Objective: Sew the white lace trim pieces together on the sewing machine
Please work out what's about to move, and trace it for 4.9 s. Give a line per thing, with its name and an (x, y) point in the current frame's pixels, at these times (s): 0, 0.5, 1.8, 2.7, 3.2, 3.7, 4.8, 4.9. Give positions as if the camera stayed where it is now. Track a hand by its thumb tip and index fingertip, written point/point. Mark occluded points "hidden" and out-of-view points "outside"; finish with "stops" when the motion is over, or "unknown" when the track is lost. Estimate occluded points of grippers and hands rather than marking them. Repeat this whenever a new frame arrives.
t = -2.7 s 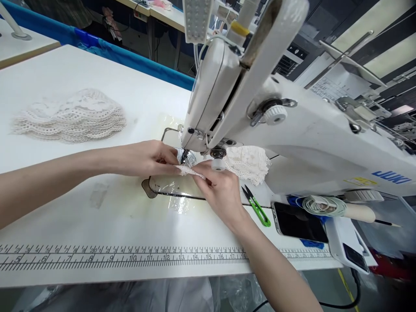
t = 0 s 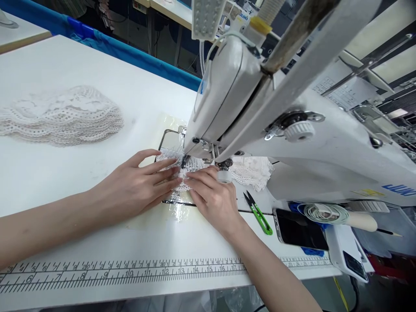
white lace piece: (185, 169) (181, 163) (175, 149) (175, 177) (180, 195) (182, 195) (181, 180) (181, 178)
left hand: (170, 187)/(185, 183) (172, 186)/(183, 179) (178, 180)/(181, 169) (172, 177)/(170, 169) (177, 188)/(182, 177) (177, 190)/(185, 177) (170, 189)/(184, 184) (167, 187)/(187, 182)
right hand: (192, 182)/(184, 183) (186, 184)/(184, 177) (187, 177)/(186, 168) (201, 181)/(185, 178) (202, 184)/(184, 176) (198, 180)/(187, 172) (187, 192)/(183, 182) (194, 189)/(181, 186)

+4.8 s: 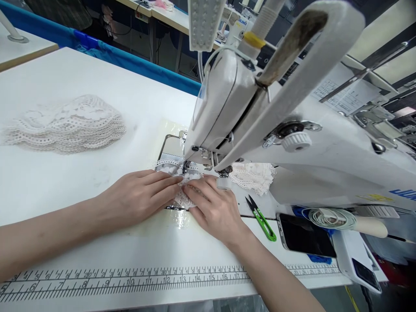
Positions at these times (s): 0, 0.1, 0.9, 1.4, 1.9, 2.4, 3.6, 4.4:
white lace piece: (181, 185) (182, 184) (179, 180) (180, 172) (177, 167) (175, 159) (169, 216) (173, 226)
left hand: (171, 195)/(184, 189) (168, 193)/(187, 188) (172, 190)/(183, 185) (173, 194)/(181, 186) (176, 193)/(182, 185) (175, 190)/(181, 179) (174, 191)/(170, 181) (172, 186)/(169, 193)
right hand: (188, 198)/(183, 188) (195, 195)/(182, 192) (192, 190)/(182, 188) (185, 192)/(182, 189) (186, 191)/(183, 184) (188, 185)/(184, 176) (194, 207)/(183, 228) (190, 192)/(190, 194)

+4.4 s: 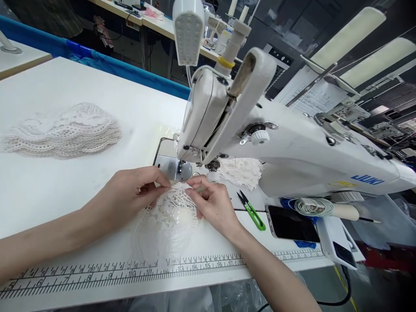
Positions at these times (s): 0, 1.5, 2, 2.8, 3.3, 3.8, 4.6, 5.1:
white lace piece: (170, 220) (174, 226) (172, 227) (182, 224) (182, 211) (183, 199) (185, 195) (187, 187)
left hand: (168, 183)/(166, 191) (166, 193)/(173, 192) (168, 192)/(170, 198) (171, 194)/(175, 197) (169, 190)/(181, 186) (172, 190)/(178, 187) (174, 190)/(178, 182) (176, 190)/(180, 178)
right hand: (185, 189)/(185, 191) (186, 197)/(180, 200) (183, 206)/(179, 216) (181, 183)/(177, 187) (183, 187)/(183, 177) (184, 181)/(187, 169) (188, 179)/(189, 167) (191, 182)/(186, 176)

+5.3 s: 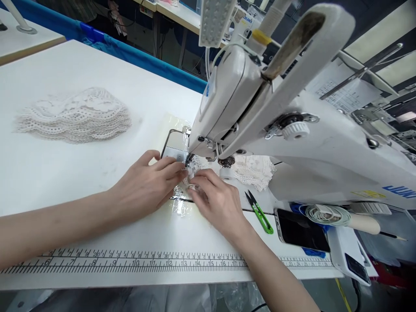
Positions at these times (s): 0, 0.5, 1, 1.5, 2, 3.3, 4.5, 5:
white lace piece: (195, 172) (198, 173) (196, 168) (193, 168) (198, 164) (196, 162) (169, 171) (169, 149)
left hand: (175, 178)/(186, 175) (188, 166)/(185, 171) (179, 191)/(185, 182) (181, 190)/(186, 180) (181, 183)/(187, 173) (182, 173)/(185, 168) (152, 152)/(164, 154) (181, 185)/(187, 172)
right hand: (190, 186)/(190, 182) (192, 180)/(191, 171) (194, 187)/(185, 187) (196, 184)/(186, 185) (194, 180)/(188, 176) (190, 178)/(188, 169) (215, 182)/(193, 178) (205, 185)/(186, 178)

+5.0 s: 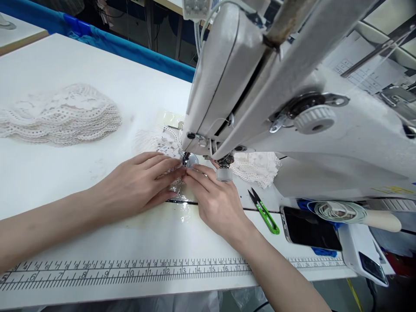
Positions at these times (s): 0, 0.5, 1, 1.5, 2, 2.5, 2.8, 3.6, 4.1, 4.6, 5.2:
white lace piece: (162, 147) (164, 150) (165, 154) (168, 151) (169, 154) (177, 171) (179, 169) (168, 160) (164, 159) (168, 155) (166, 153)
left hand: (177, 187)/(184, 172) (178, 192)/(184, 174) (168, 184)/(174, 181) (174, 174)/(173, 173) (171, 174)/(172, 175) (183, 172)/(184, 167) (184, 165)/(182, 165) (175, 183)/(182, 181) (167, 190)/(184, 184) (169, 184)/(185, 179) (170, 179)/(185, 175)
right hand: (204, 185)/(183, 179) (206, 185)/(183, 177) (195, 181)/(183, 175) (192, 173)/(183, 174) (192, 173)/(182, 174) (191, 168)/(187, 169) (191, 167)/(187, 167) (184, 185)/(183, 188) (181, 193)/(180, 185) (182, 189)/(179, 179) (183, 188)/(180, 176)

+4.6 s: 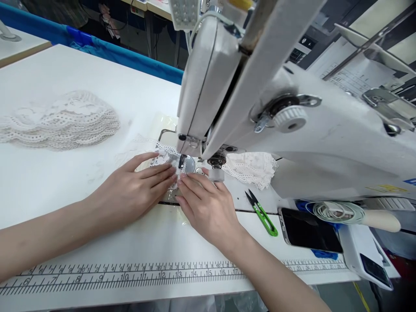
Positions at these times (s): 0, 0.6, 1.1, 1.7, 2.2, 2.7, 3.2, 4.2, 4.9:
white lace piece: (164, 158) (161, 156) (159, 157) (153, 154) (157, 150) (150, 152) hidden (49, 108) (71, 106)
left hand: (165, 187)/(181, 181) (166, 181)/(181, 177) (163, 185)/(178, 181) (168, 183)/(176, 176) (170, 177)/(179, 170) (149, 156)/(154, 161) (45, 190)/(75, 181) (26, 73)/(54, 84) (172, 204)/(163, 200)
right hand: (178, 192)/(176, 182) (179, 190)/(176, 178) (180, 189)/(177, 178) (182, 183)/(180, 172) (182, 181)/(181, 170) (187, 182)/(176, 170) (12, 234)/(81, 211) (120, 112)/(117, 110) (240, 175)/(232, 169)

